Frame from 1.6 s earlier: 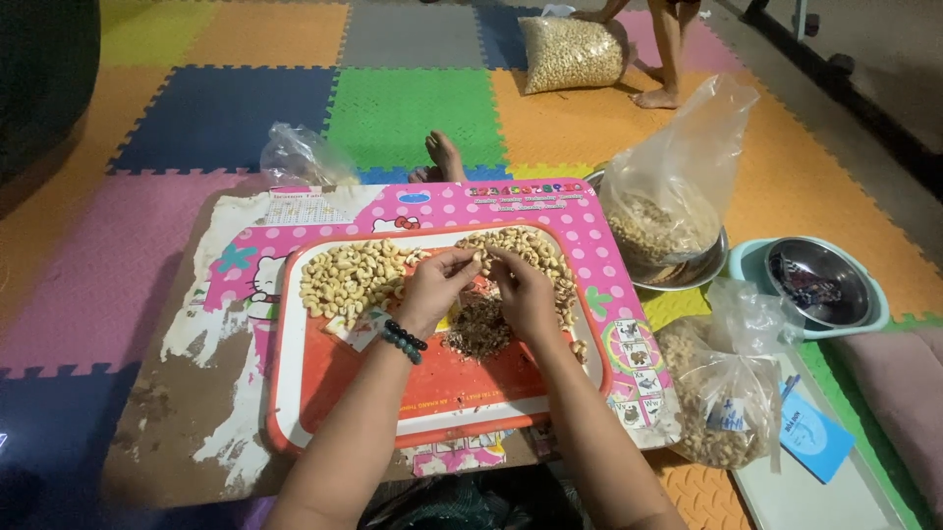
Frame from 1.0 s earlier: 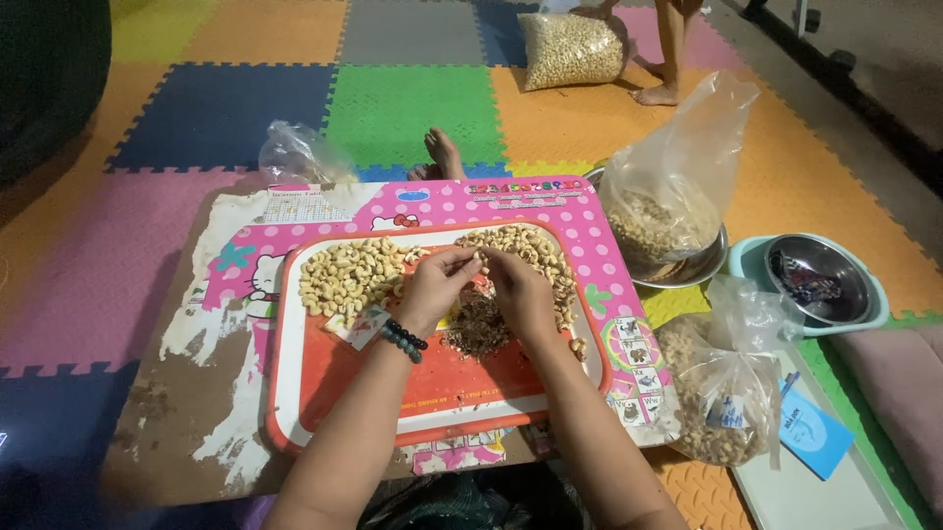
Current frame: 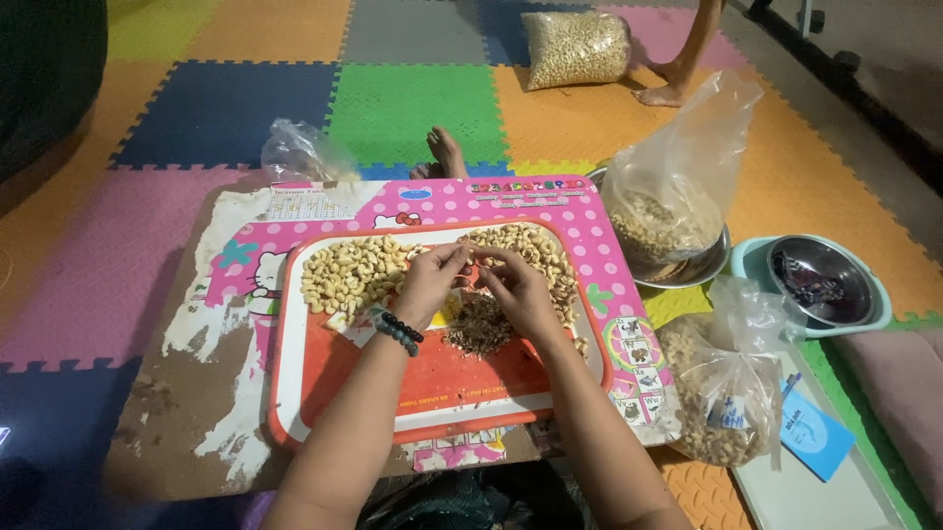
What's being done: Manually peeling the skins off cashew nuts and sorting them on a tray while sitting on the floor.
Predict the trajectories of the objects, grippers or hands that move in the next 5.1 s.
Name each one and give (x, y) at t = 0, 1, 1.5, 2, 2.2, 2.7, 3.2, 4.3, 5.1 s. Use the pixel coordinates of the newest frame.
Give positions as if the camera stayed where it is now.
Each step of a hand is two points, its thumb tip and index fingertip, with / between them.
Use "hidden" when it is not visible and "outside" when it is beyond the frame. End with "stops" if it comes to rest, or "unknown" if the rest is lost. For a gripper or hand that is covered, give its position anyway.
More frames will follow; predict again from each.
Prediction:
small peeling knife: (480, 259) (483, 255) (483, 255) (483, 255) (484, 256) (477, 260) (496, 252) (484, 255) (505, 247)
left hand: (465, 247)/(471, 248) (470, 250)/(471, 238) (469, 252)/(470, 238) (470, 253)/(470, 240) (471, 254)/(471, 243) (467, 248)/(463, 251) (462, 242)/(464, 245) (469, 270)/(467, 263) (464, 250)/(467, 235)
right hand: (480, 273)/(474, 248) (484, 266)/(481, 240) (484, 266)/(481, 241) (484, 265)/(480, 241) (486, 269)/(477, 243) (486, 274)/(470, 259) (503, 265)/(491, 242) (493, 273)/(486, 249) (501, 259)/(501, 232)

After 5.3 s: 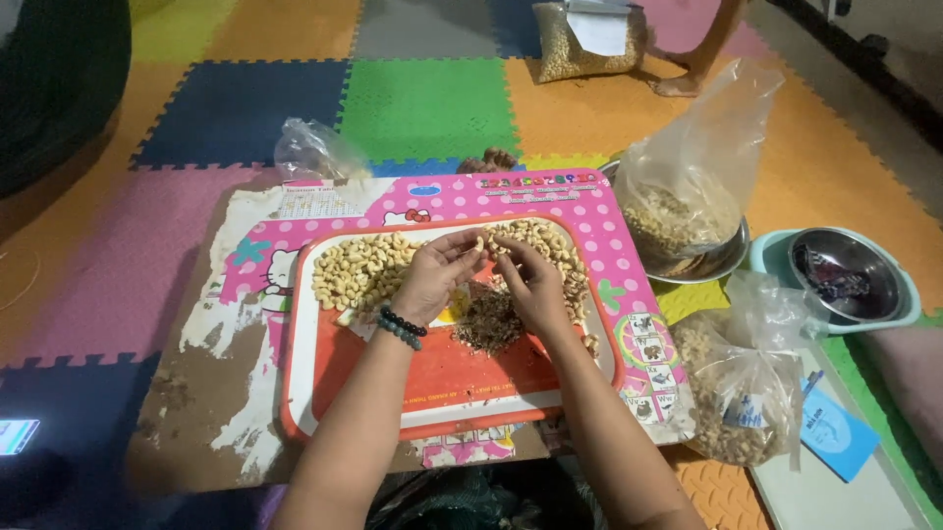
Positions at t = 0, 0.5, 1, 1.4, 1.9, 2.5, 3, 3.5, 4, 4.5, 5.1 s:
left hand: (478, 251)/(477, 231) (486, 254)/(482, 234) (486, 258)/(483, 246) (483, 254)/(482, 249) (480, 252)/(478, 236) (480, 253)/(479, 242) (481, 252)/(481, 247) (471, 252)/(474, 241) (474, 252)/(478, 245) stops
right hand: (500, 257)/(495, 236) (492, 266)/(490, 238) (492, 266)/(488, 246) (494, 264)/(486, 251) (494, 261)/(489, 240) (495, 261)/(488, 250) (495, 260)/(488, 242) (494, 268)/(486, 253) (487, 274)/(483, 250) (490, 273)/(484, 249) (498, 264)/(489, 249)

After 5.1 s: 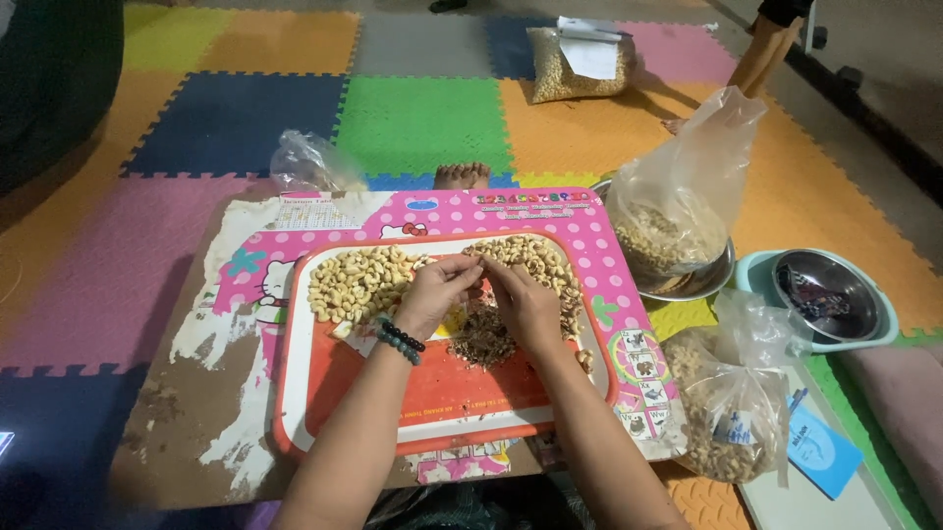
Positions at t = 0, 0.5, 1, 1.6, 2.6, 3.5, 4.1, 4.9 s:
small peeling knife: (486, 266) (487, 267) (489, 267) (488, 267) (490, 268) (494, 269) (494, 268) (491, 314)
left hand: (476, 270)/(477, 260) (473, 263)/(478, 254) (472, 260)/(480, 263) (475, 265)/(473, 255) (478, 271)/(476, 262) (482, 273)/(481, 266) (477, 270)/(475, 265) (471, 257)/(474, 240)
right hand: (494, 277)/(485, 262) (494, 277)/(488, 256) (493, 275)/(486, 255) (493, 278)/(485, 259) (493, 277)/(489, 261) (497, 271)/(492, 259) (499, 273)/(493, 259) (497, 338)/(490, 303)

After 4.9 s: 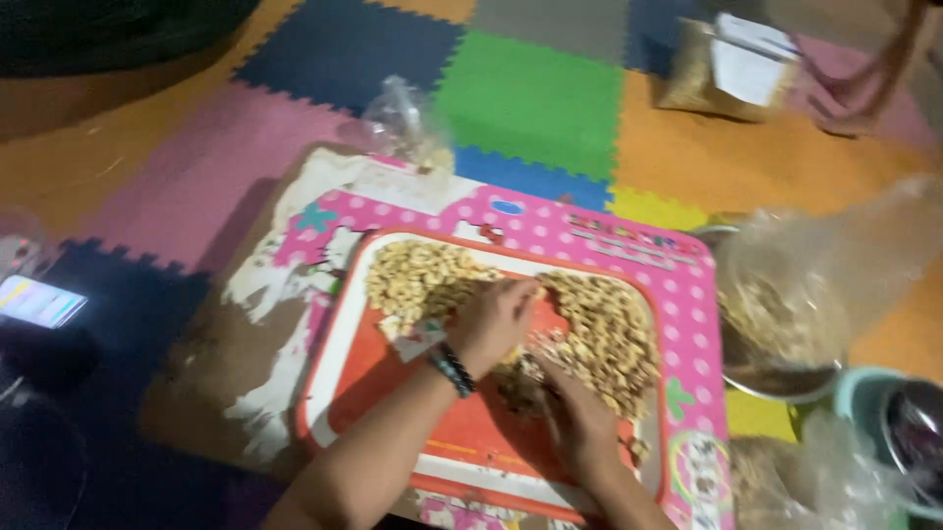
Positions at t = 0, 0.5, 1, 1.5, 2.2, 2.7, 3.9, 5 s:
orange and white plastic tray: (486, 380) (486, 380) (486, 380) (466, 336) (464, 338) (462, 343) (471, 338) (471, 338)
small peeling knife: (539, 371) (628, 280) (560, 381) (567, 381) (631, 326) hidden (520, 268) (533, 269)
left hand: (528, 303)/(535, 284) (539, 261)/(539, 242) (467, 250)/(477, 234) (473, 257)/(488, 243) (488, 257)/(497, 245) (510, 258)/(513, 247) (504, 275)/(498, 270) (501, 279)/(503, 278)
right hand: (541, 398)/(540, 361) (615, 281)/(629, 248) (472, 411)/(473, 334) (471, 371)/(476, 326) (560, 272)/(564, 255) (570, 274)/(578, 250) (506, 279)/(522, 236) (524, 278)/(541, 238)

